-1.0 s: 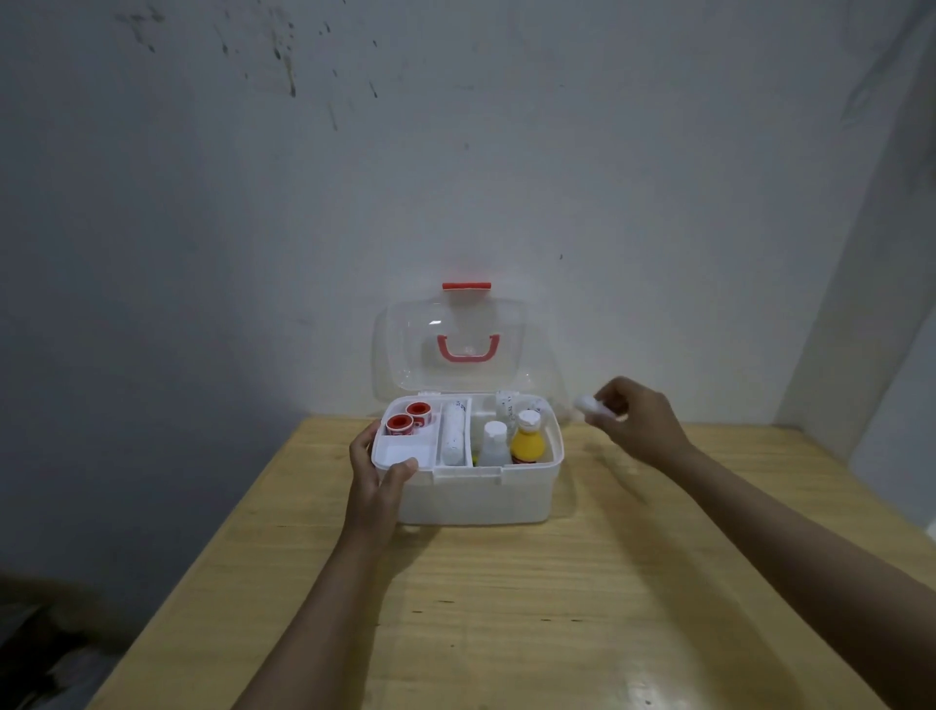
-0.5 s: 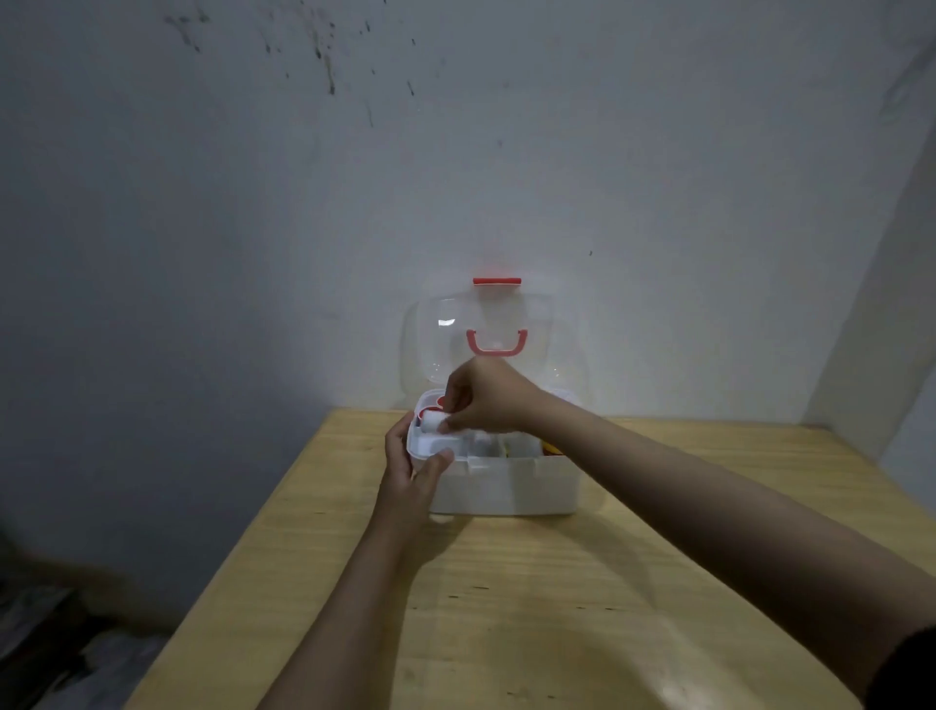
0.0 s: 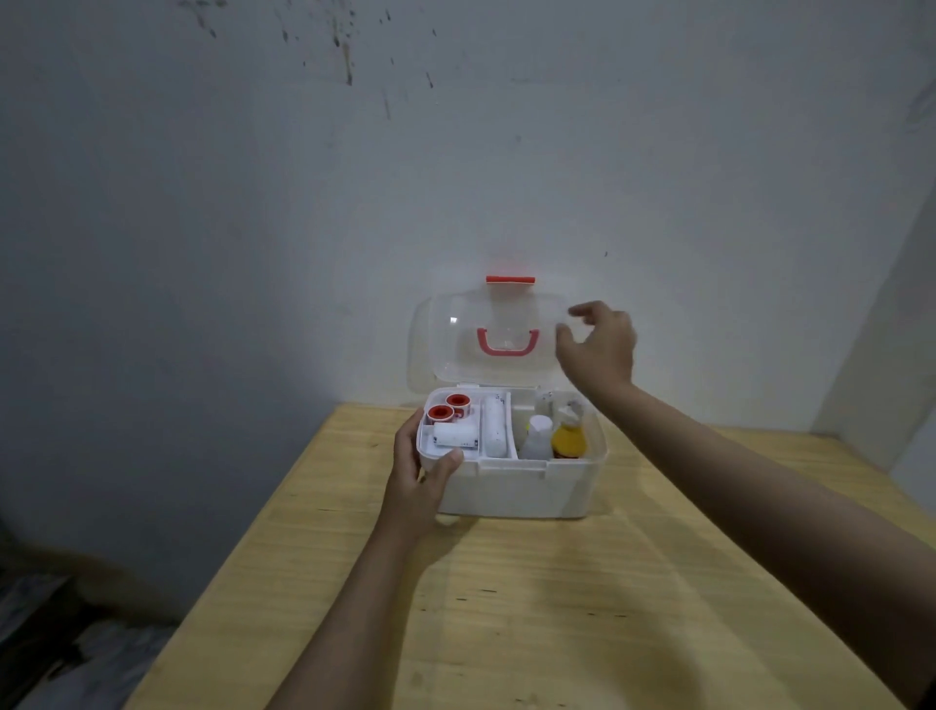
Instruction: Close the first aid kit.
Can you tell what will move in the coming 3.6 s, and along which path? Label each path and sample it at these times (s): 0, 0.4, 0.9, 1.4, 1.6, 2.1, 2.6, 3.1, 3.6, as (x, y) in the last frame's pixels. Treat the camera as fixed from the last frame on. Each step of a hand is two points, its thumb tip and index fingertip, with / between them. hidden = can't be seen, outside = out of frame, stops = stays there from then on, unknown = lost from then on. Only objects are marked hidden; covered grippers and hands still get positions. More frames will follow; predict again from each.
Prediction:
white first aid kit with clear lid and red latch: (512, 451) (511, 450) (513, 450) (517, 457) (517, 458) (515, 457) (512, 459) (512, 458) (522, 419)
left hand: (463, 453)/(435, 410) (462, 451)/(436, 405) (464, 451)/(404, 384) (463, 425)/(460, 409) (463, 426)/(463, 410) (462, 428)/(454, 404) (459, 429)/(453, 408) (459, 430)/(454, 408) (482, 390)/(473, 375)
right hand: (559, 324)/(569, 311) (556, 331)/(589, 289) (571, 391)/(585, 338) (570, 413)/(569, 420) (543, 404)/(567, 411) (540, 410)/(568, 409) (518, 467)/(538, 405) (525, 465)/(541, 416) (533, 422)/(547, 383)

